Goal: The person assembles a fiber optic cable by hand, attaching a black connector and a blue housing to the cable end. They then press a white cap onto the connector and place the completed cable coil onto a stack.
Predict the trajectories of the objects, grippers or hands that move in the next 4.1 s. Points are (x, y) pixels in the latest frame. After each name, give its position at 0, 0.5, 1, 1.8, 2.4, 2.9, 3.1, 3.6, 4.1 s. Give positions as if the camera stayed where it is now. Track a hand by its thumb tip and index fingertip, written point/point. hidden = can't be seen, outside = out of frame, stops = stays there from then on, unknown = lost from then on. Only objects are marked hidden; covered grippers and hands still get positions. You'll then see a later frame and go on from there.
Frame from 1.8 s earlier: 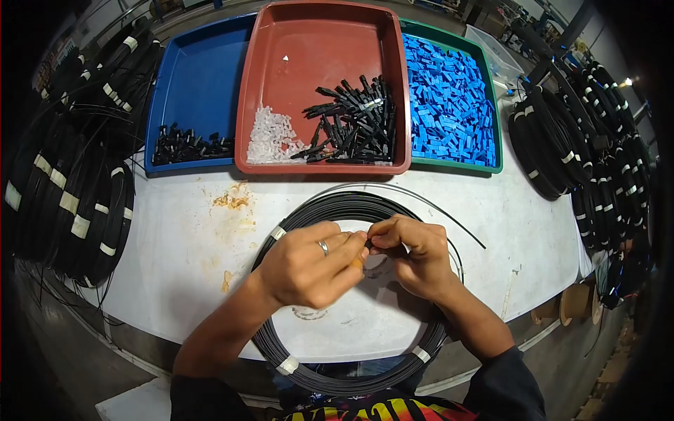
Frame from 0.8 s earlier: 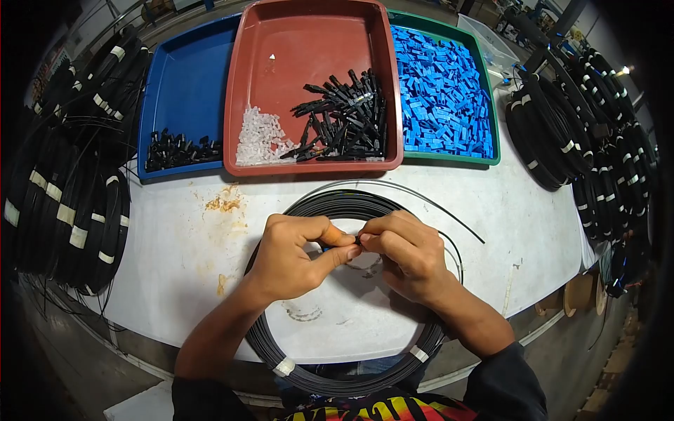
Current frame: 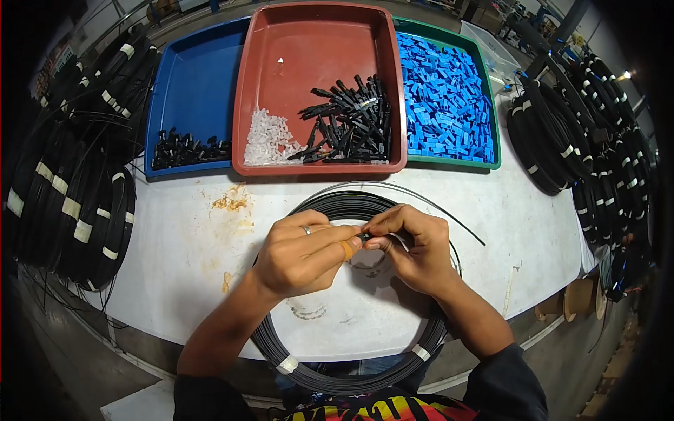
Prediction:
right hand: (368, 245)/(376, 233) (374, 246)/(378, 234) (384, 250)/(382, 243) (380, 245)/(377, 233) (382, 252)/(379, 239) (386, 251)/(380, 243) (386, 248)/(376, 237) (378, 248)/(385, 243) (391, 248)/(383, 243)

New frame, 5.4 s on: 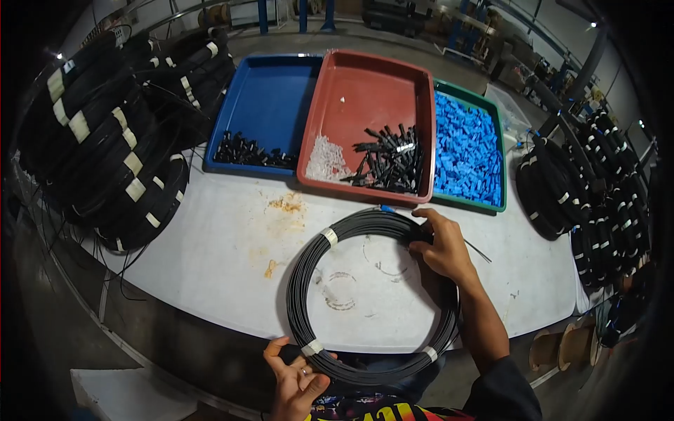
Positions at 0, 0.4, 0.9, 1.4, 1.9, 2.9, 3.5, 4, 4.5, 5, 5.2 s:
coil of black cable: (373, 296) (400, 305) (396, 321) (383, 311) (387, 314) (347, 293) (343, 278) (345, 280) (348, 285) (373, 305) (379, 307)
black connector with blue housing: (392, 212) (439, 248) (499, 299) hidden hidden hidden hidden hidden hidden hidden hidden
small black connector boot: hidden hidden hidden hidden hidden hidden hidden hidden (241, 136) (371, 193) (388, 207)
left hand: (324, 377)/(280, 337) (292, 388)/(191, 357) (345, 369)/(367, 403) (348, 357)/(371, 384) (354, 372)/(379, 389) (293, 313)/(299, 284) (233, 143)/(236, 138) (240, 143)/(249, 137) (245, 139)/(243, 133) (366, 197)/(367, 187) (385, 213)/(386, 202)
right hand: (412, 248)/(417, 215) (461, 217)/(518, 139) (440, 273)/(471, 252) (487, 285)/(478, 266) (432, 193)/(433, 187) (359, 225)/(364, 222) (360, 232)/(365, 227) (359, 231)/(364, 225) (359, 226)/(364, 222) (403, 230)/(406, 224) (412, 227)/(414, 229)

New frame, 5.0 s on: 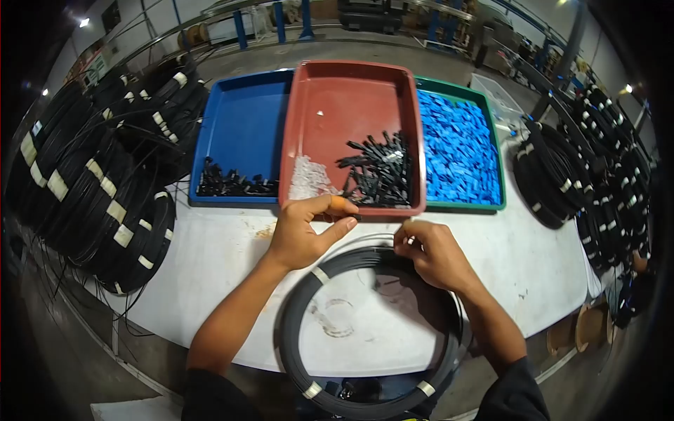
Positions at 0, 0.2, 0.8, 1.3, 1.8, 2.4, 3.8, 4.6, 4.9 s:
coil of black cable: (371, 330) (377, 333) (376, 329) (357, 325) (355, 319) (356, 317) (361, 320) (377, 325) (374, 321)
small black connector boot: (355, 217) (376, 229) (376, 240) (260, 185) hidden hidden hidden hidden hidden
small black connector boot: hidden hidden hidden hidden hidden hidden (259, 173) (373, 241) (375, 244)
left hand: (350, 223)/(351, 211) (374, 236)/(374, 223) (373, 248)/(372, 236) (257, 190)/(255, 180) (223, 167)/(228, 160) (235, 169)/(233, 166) (258, 178)/(254, 171) (366, 248)/(365, 235) (368, 252)/(368, 240)
right hand: (395, 250)/(398, 243) (404, 247)/(407, 247) (403, 250)/(408, 249) (395, 258)/(400, 258) (398, 249)/(407, 253) (399, 249)/(405, 253) (397, 249)/(400, 250) (403, 245)/(409, 246) (402, 249)/(409, 250)

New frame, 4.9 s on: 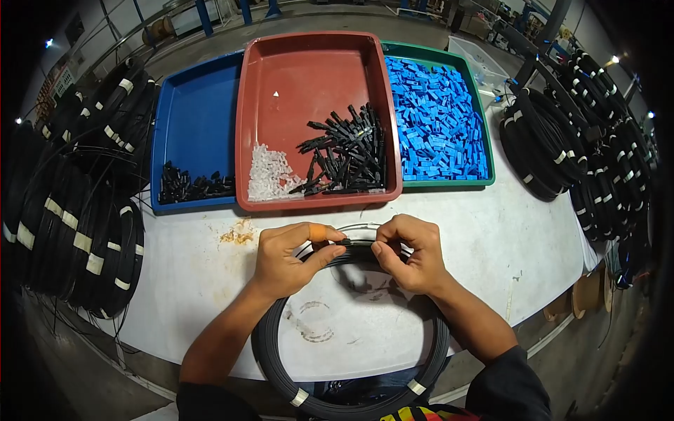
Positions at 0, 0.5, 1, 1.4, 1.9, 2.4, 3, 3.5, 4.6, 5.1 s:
coil of black cable: (351, 329) (351, 329) (350, 330) (351, 331) (351, 332) (351, 330) (355, 330) (352, 303) (353, 338) (347, 334)
small black connector boot: (344, 242) (345, 244) (345, 246) (346, 249) (355, 261) (350, 258) (354, 255) hidden hidden hidden
long black connector body: hidden hidden hidden hidden hidden hidden hidden hidden (318, 219) (325, 234)
left hand: (337, 252)/(336, 239) (339, 254)/(339, 240) (341, 254)/(338, 241) (341, 259)/(340, 244) (349, 268)/(352, 257) (345, 261)/(342, 258) (337, 253)/(337, 243) (341, 179)/(339, 165) (332, 239)/(323, 213) (334, 246)/(324, 220)
right hand: (375, 247)/(384, 246) (375, 249)/(383, 247) (373, 251)/(381, 249) (372, 253)/(379, 248) (363, 260)/(374, 256) (355, 263)/(355, 247) (361, 265)/(359, 255) (363, 262)/(361, 251) (368, 260)/(363, 253) (370, 257)/(364, 249)

